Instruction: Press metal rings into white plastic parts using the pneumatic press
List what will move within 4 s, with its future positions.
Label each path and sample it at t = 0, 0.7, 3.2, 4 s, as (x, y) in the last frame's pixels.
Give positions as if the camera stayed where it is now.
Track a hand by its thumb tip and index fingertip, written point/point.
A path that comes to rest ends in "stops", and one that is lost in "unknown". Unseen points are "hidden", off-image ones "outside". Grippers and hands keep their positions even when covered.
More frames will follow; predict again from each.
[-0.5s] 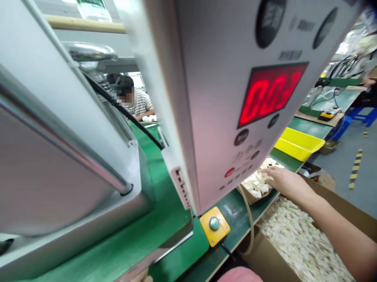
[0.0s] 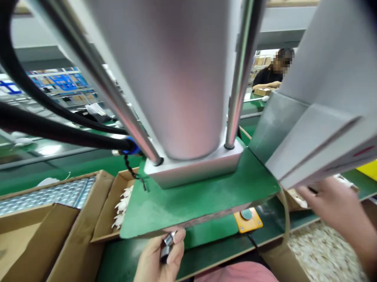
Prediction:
shiny metal rings: (167, 244) (156, 263) (195, 226) (175, 240)
left hand: (174, 228)/(169, 232) (161, 236)/(166, 233) (200, 206)/(191, 214) (184, 222)/(175, 229)
right hand: (280, 188)/(282, 187) (217, 208)/(216, 213) (258, 209)/(250, 208) (279, 179)/(276, 172)

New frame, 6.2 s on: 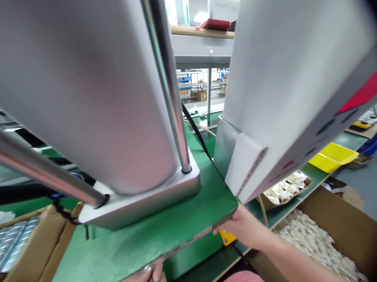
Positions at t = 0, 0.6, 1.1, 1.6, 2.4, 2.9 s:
shiny metal rings: outside (169, 262) (166, 270) (157, 270) (182, 270) (177, 273)

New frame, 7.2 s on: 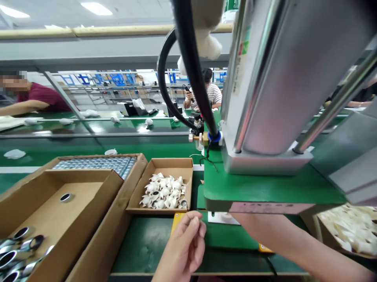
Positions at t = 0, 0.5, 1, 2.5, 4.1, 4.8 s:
white plastic part: hidden hidden hidden hidden (294, 202) (225, 202)
left hand: (199, 217)/(203, 220) (184, 233)/(186, 227) (186, 234)/(189, 230) (192, 221)/(195, 221) (213, 211)/(212, 212) (193, 235)/(195, 234)
right hand: (241, 207)/(219, 201) (277, 236)/(265, 229) (282, 245)/(267, 233) (214, 217)/(210, 211) (299, 209)/(301, 206) (231, 209)/(225, 207)

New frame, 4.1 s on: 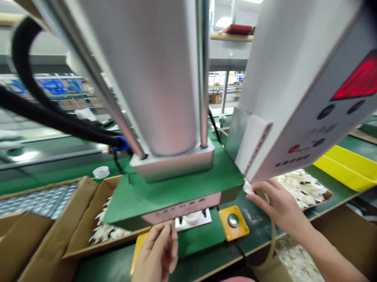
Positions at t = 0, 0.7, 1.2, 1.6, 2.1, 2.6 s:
white plastic part: (249, 189) (191, 208) (193, 212) (193, 212) (176, 216) (158, 220)
left hand: (172, 225)/(174, 226) (150, 262)/(156, 259) (145, 269)/(148, 254) (145, 265)/(148, 255) (128, 269)/(126, 258) (134, 267)/(136, 260)
right hand: (250, 194)/(252, 191) (193, 215)/(189, 214) (241, 227)/(238, 218) (234, 226)/(232, 222) (208, 220)/(209, 202) (145, 242)/(143, 217)

